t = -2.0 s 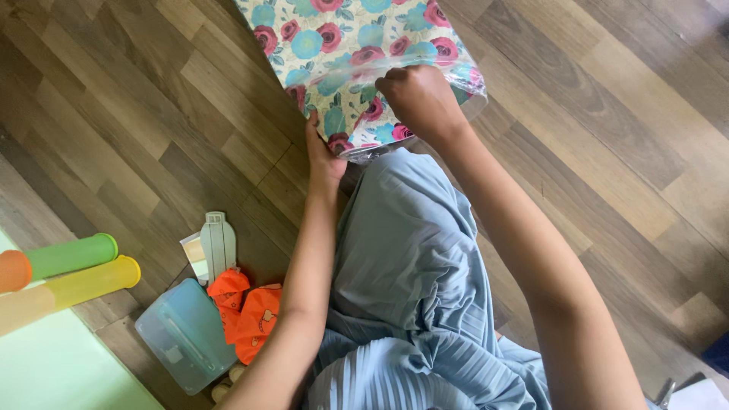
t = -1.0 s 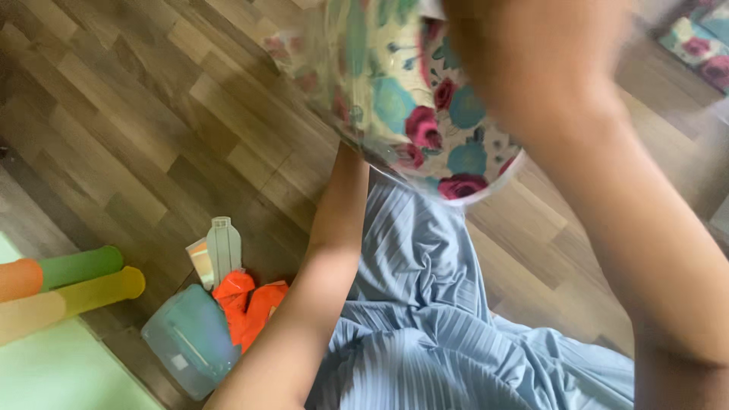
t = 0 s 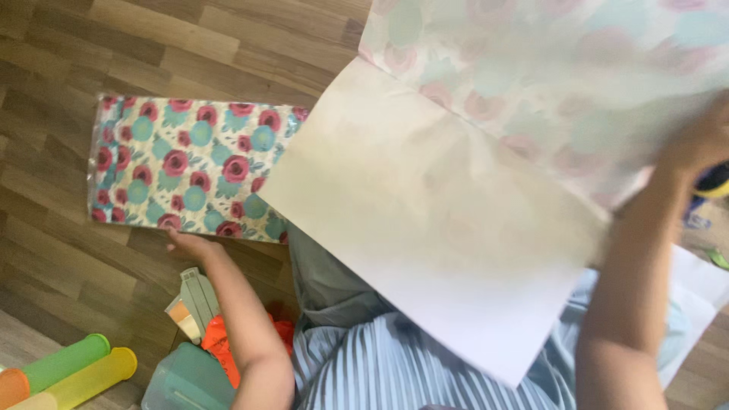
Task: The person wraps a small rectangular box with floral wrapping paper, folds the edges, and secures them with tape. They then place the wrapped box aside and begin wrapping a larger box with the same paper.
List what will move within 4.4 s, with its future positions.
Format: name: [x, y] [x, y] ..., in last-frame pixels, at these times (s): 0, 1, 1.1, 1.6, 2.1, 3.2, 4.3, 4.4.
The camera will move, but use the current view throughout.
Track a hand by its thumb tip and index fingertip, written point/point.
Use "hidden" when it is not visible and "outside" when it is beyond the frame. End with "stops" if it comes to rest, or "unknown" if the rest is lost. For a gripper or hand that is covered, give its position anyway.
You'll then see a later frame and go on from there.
plastic pack of floral wrapping paper: [199, 169] [237, 168] stops
floral wrapping paper sheet with white back: [484, 142] [530, 150] [519, 145] [505, 127] [489, 106] [492, 110] [471, 133] [469, 132]
white selfie stick box: hidden [647, 94] [647, 94] [647, 94] [647, 94] [623, 131] [500, 120] [501, 120]
left hand: [161, 225]/[167, 227] [417, 163]/[423, 152] [401, 135]/[408, 128] [375, 149]/[369, 134] [496, 154]/[490, 105] [484, 228]/[505, 189] [380, 153]/[335, 132] [379, 153]/[337, 132]
right hand: [717, 109]/[703, 118] [599, 222]/[596, 222] [590, 225]/[589, 226] [590, 217]/[614, 232] [528, 168]/[576, 149] [590, 178]/[666, 156] [471, 173]/[530, 161] [476, 174]/[534, 160]

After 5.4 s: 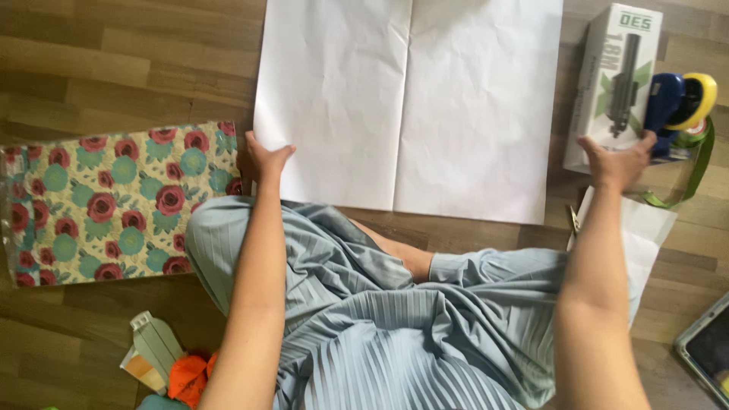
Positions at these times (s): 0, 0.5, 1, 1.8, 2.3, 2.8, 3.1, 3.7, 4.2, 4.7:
floral wrapping paper sheet with white back: [404, 97] [409, 97] [410, 193] [425, 135] [412, 114] [404, 127] [404, 127] [404, 127] [448, 125] [439, 131]
white selfie stick box: [617, 87] [632, 88] [632, 88] [632, 88] [632, 88] [632, 88] [612, 105] [473, 114] [416, 104] [404, 108]
left hand: [296, 149]/[260, 136] [292, 148]/[250, 137] [197, 177]/[200, 165] [268, 52]/[264, 15] [281, 47]/[274, 14] [396, 300]/[397, 276] [404, 306]/[402, 297] [425, 230]/[422, 229] [287, 156]/[257, 145] [268, 156]/[257, 160]
right hand: [578, 140]/[655, 131] [525, 205]/[556, 212] [668, 252]/[665, 249] [586, 95]/[619, 49] [550, 82]/[567, 45] [604, 181]/[656, 166] [582, 176]/[641, 163] [447, 161]/[499, 150] [375, 172]/[435, 164] [393, 180]/[423, 163]

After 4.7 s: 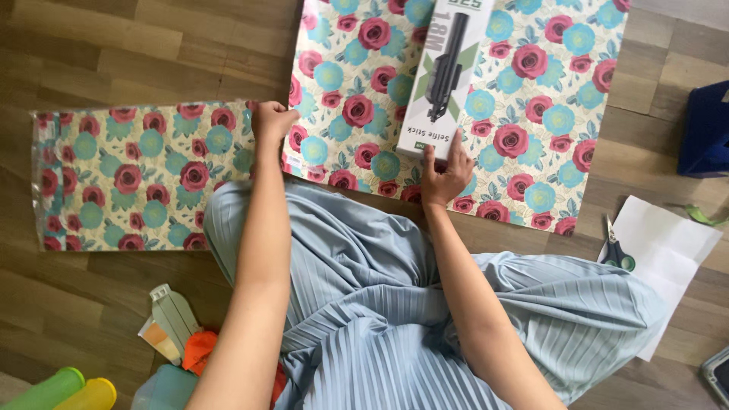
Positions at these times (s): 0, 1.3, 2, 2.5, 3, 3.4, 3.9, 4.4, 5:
floral wrapping paper sheet with white back: [478, 97] [472, 115] [466, 121] [468, 111] [483, 111] [474, 102] [480, 99] [469, 73] [462, 106]
left hand: [298, 115]/[287, 118] [435, 105]/[413, 57] [410, 89]/[399, 46] [412, 76]/[409, 38] [434, 104]/[421, 76] [440, 105]/[423, 69] [412, 122]/[416, 86] [473, 121]/[439, 100] [485, 147]/[474, 127]
right hand: [427, 146]/[460, 130] [413, 170]/[419, 150] [391, 176]/[404, 147] [413, 177]/[432, 139] [534, 134]/[558, 135] [560, 150]/[615, 149] [616, 114]/[632, 97] [556, 9]/outside [487, 107]/[484, 75]

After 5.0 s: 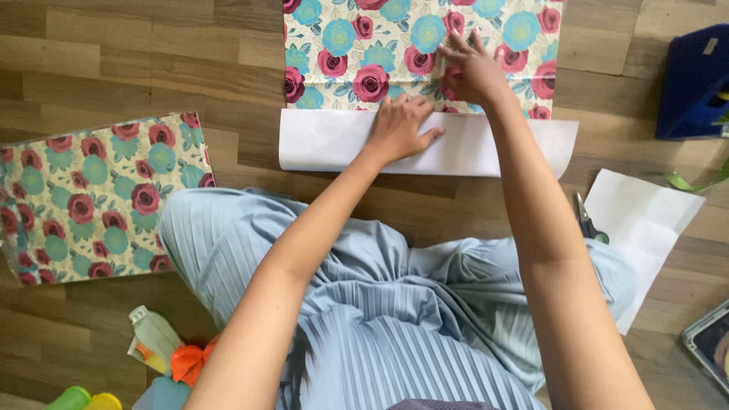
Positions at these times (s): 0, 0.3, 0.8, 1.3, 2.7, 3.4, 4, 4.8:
floral wrapping paper sheet with white back: [421, 80] [431, 85] [432, 98] [437, 92] [438, 96] [440, 97] [439, 93] [435, 107]
left hand: [442, 133]/[430, 111] [444, 129]/[429, 109] [448, 140]/[432, 119] [450, 141]/[426, 119] [446, 109]/[427, 107] [443, 107]/[423, 103] [437, 113]/[408, 97] [382, 174]/[395, 108]
right hand: [446, 81]/[439, 45] [454, 117]/[462, 101] [471, 96]/[462, 87] [454, 112]/[466, 80] [460, 112]/[469, 109] [452, 121]/[462, 104] [453, 195]/[479, 111] [467, 197]/[473, 117]

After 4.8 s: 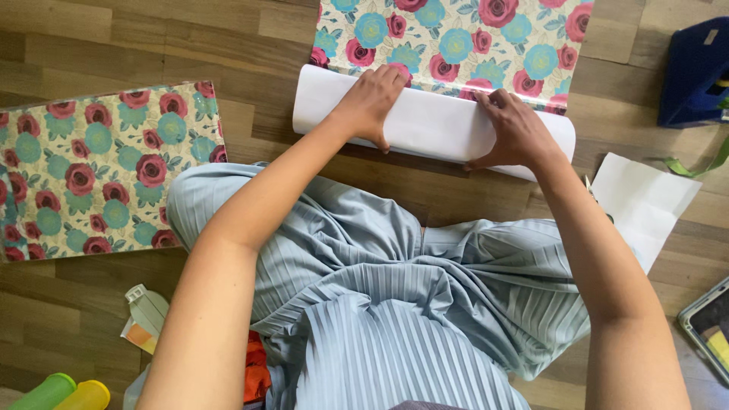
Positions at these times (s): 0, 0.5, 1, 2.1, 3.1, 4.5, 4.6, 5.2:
floral wrapping paper sheet with white back: [442, 80] [444, 69] [449, 45] [457, 50] [461, 40] [439, 77] stops
left hand: [386, 147]/[402, 80] [385, 131]/[395, 85] [394, 100]/[385, 102] [416, 120]/[422, 86] [426, 102]/[433, 78] [428, 67]/[430, 71] [446, 69]/[435, 75] [444, 85]/[433, 84]
right hand: [469, 171]/[478, 92] [477, 152]/[480, 97] [486, 118]/[476, 101] [451, 53]/[443, 24] [457, 78]/[468, 54] [446, 36]/outside [445, 38]/outside [450, 32]/outside

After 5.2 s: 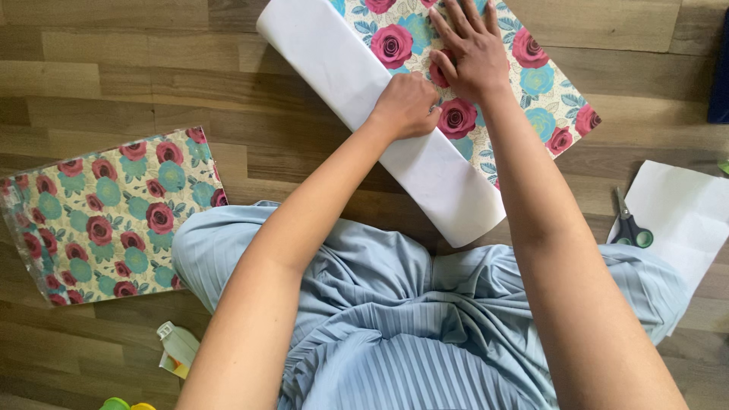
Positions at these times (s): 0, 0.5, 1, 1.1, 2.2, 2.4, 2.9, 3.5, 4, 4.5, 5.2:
floral wrapping paper sheet with white back: [431, 102] [431, 106] [431, 99] [429, 101] [398, 120] [394, 120] [407, 97] [401, 125] [397, 144] [414, 121] [412, 115]
left hand: [433, 110]/[421, 109] [435, 117]/[420, 113] [432, 123]/[426, 108] [431, 123]/[425, 111] [411, 152]/[402, 117] [382, 197]/[379, 150] [390, 138]/[402, 113] [396, 158]/[405, 130] [392, 178]/[398, 135] [402, 156]/[412, 95] [397, 97]/[383, 52]
right hand: [432, 54]/[432, 10] [433, 55]/[433, 10] [432, 56]/[432, 3] [431, 58]/[430, 4] [416, 201]/[430, 153] [421, 188]/[438, 138] [442, 139]/[450, 118] [416, 184]/[411, 146] [411, 180]/[414, 147] [423, 121]/[425, 95] [428, 115]/[444, 77]

